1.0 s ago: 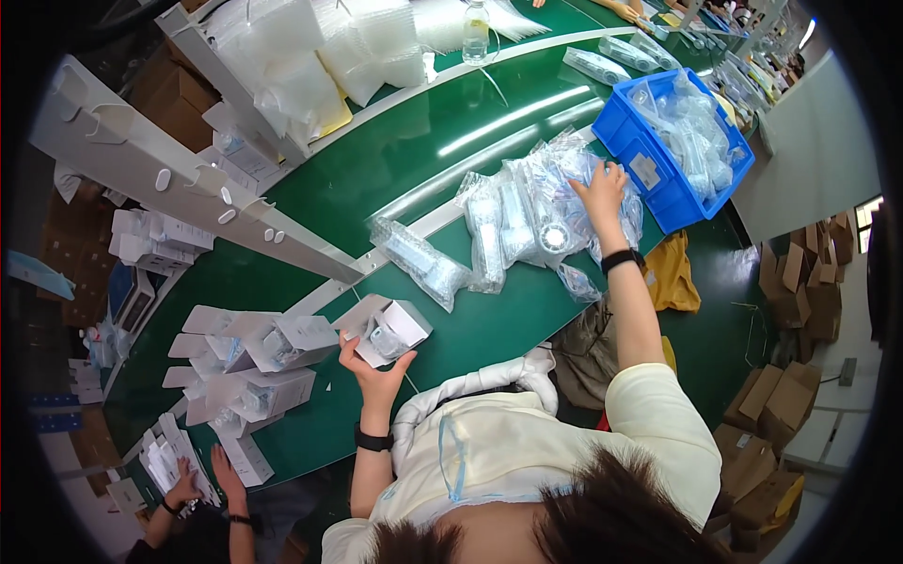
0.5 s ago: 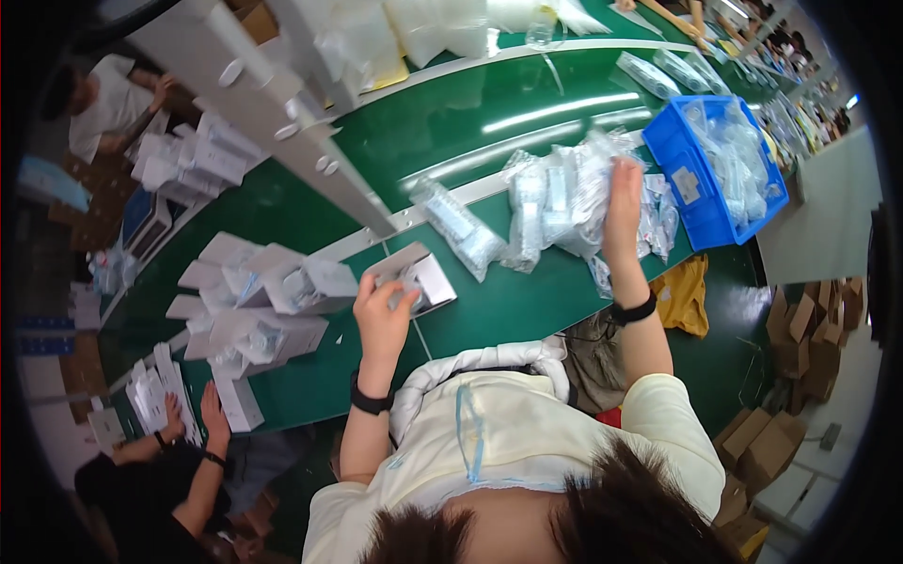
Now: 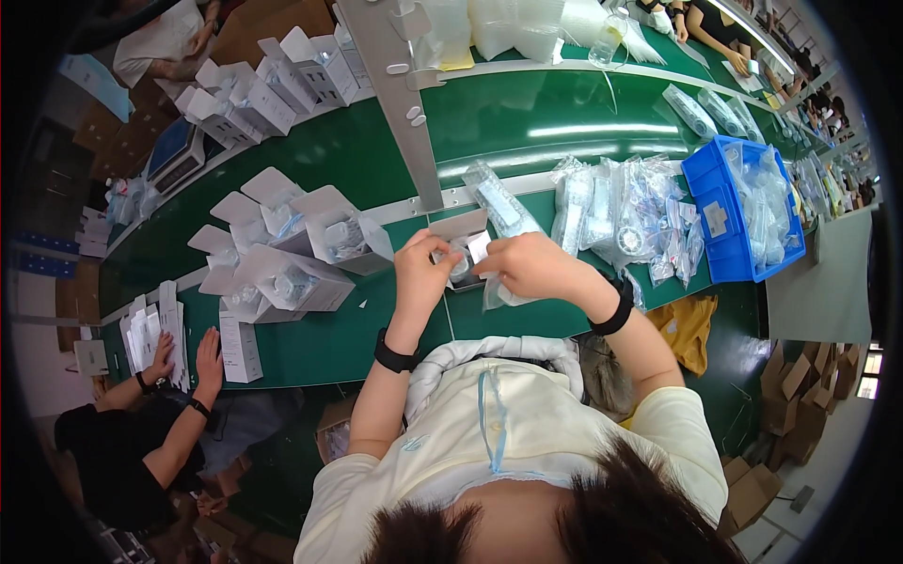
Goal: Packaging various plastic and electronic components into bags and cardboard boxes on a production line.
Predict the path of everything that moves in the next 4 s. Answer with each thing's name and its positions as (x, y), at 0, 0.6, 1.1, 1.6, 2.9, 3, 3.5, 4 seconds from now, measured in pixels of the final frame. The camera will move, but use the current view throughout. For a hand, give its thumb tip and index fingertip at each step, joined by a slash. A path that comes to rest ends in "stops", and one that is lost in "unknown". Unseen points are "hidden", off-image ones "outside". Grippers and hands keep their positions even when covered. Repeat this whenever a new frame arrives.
open white carton: (463, 251) (463, 250) (465, 246) (414, 287) (349, 293) stops
open white carton: (240, 347) (240, 347) (240, 347) (240, 347) (471, 240) (473, 234) (447, 233) (470, 235)
long device in clear bag: (501, 206) (501, 206) (501, 206) (501, 206) (497, 215) (499, 217) (482, 192) (476, 233)
small clear accessory bag: (502, 292) (475, 266) (472, 261) (431, 290) hidden hidden hidden hidden
left hand: (456, 258)/(444, 254) (458, 256)/(446, 249) (464, 251)/(452, 246) (335, 314)/(318, 309) (474, 284)/(446, 231) (478, 275)/(454, 227) (479, 264)/(433, 242) (483, 270)/(440, 237)
right hand: (503, 271)/(489, 269) (489, 272)/(477, 254) (492, 270)/(485, 251) (427, 319)/(417, 263) (486, 219)/(498, 168) (489, 215)/(500, 163) (475, 219)/(517, 180) (630, 285)/(645, 268)

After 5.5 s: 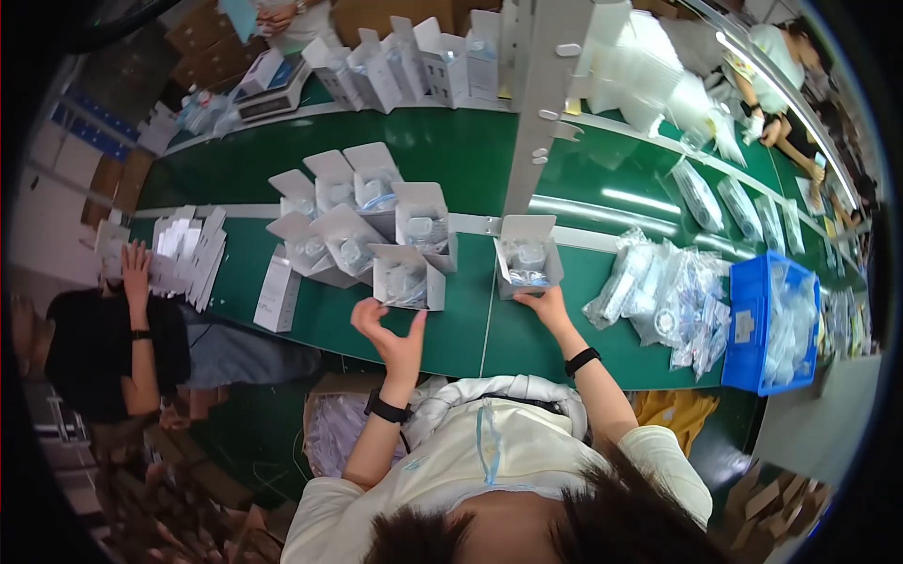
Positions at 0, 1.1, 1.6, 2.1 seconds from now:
open white carton: (408, 279) (441, 329) (282, 75) (394, 91)
open white carton: (528, 261) (596, 172) hidden hidden
long device in clear bag: (528, 255) (598, 178) hidden hidden
left hand: (428, 316)/(383, 300) (458, 367)/(396, 325) (281, 112)/(244, 73) (401, 101)/(371, 76)
right hand: (515, 302)/(531, 263) (563, 212)/(575, 194) (556, 191)/(574, 170) (430, 265)/(440, 208)

